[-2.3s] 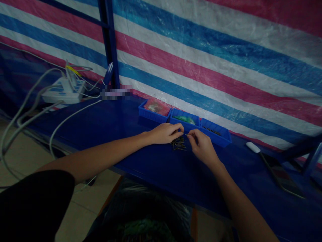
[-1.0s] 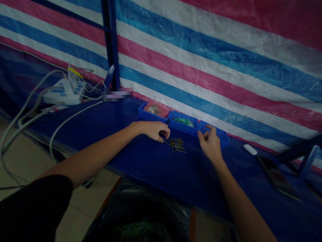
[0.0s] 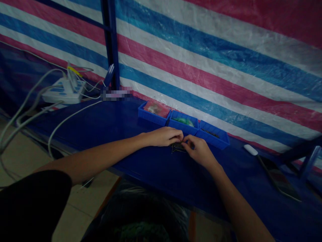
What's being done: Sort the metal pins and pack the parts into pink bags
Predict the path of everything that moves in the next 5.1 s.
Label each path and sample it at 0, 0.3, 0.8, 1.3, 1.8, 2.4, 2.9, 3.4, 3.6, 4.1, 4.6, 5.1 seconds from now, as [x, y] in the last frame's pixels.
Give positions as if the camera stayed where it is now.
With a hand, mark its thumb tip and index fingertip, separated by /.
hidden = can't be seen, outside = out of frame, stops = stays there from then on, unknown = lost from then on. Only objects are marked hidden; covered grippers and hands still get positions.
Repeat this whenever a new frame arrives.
left hand: [180, 141]/[181, 142] [178, 142]/[180, 141] [179, 136]/[182, 138] [178, 137]/[182, 137] [179, 139]/[180, 139] [179, 137]/[179, 138] [180, 137]/[180, 137] [179, 136]/[180, 139] [179, 136]/[180, 140] [181, 136]/[182, 138] stops
right hand: [183, 144]/[182, 144] [184, 141]/[184, 144] [185, 141]/[185, 143] [185, 140]/[185, 143] [185, 140]/[184, 144] [186, 140]/[186, 142] stops

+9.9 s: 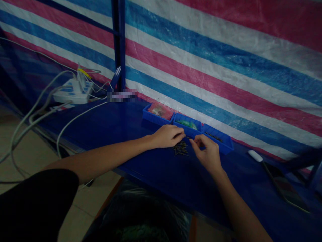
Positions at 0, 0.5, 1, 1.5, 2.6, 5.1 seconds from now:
thin metal pin: [188, 137] [188, 137] [189, 137] [189, 138] [188, 137] [178, 137]
left hand: [185, 136]/[182, 139] [185, 136]/[182, 139] [185, 137]/[187, 136] [185, 138]/[187, 134] [185, 136]/[184, 138] [176, 138]/[175, 140]

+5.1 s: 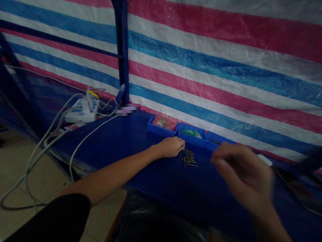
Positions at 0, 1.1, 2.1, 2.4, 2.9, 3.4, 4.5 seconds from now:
thin metal pin: [185, 147] [191, 149] [192, 146] stops
left hand: [183, 148]/[182, 150] [188, 146]/[184, 150] [187, 145]/[188, 146] stops

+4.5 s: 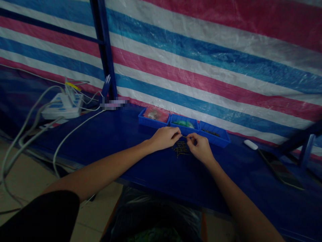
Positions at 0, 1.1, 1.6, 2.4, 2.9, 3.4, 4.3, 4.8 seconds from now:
thin metal pin: [184, 136] [184, 135] [185, 136] [182, 129] [184, 134] [184, 134] [184, 134] hidden
left hand: [180, 136]/[180, 136] [180, 133]/[179, 135] [181, 135]/[180, 136] [177, 128]/[177, 130] [180, 131]/[178, 135] [181, 132]/[179, 135] [181, 132]/[180, 135] [173, 149]/[173, 144]
right hand: [188, 139]/[186, 140] [188, 139]/[184, 137] [189, 138]/[186, 138] [202, 135]/[198, 135] [187, 138]/[184, 136] [188, 138]/[185, 137] [186, 138]/[184, 135] [214, 129]/[222, 122]

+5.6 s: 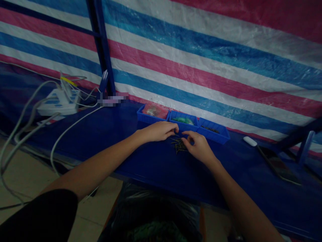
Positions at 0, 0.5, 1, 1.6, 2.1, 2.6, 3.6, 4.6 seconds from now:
thin metal pin: [179, 135] [184, 134] [186, 131] stops
left hand: [174, 134]/[177, 135] [181, 134]/[183, 135] [183, 131]/[184, 130] [183, 134]/[187, 128] [183, 132]/[188, 131] [184, 133]/[188, 132] [178, 132]/[186, 132] [180, 131]/[187, 132]
right hand: [183, 138]/[181, 134] [188, 135]/[186, 136] [189, 133]/[188, 133] stops

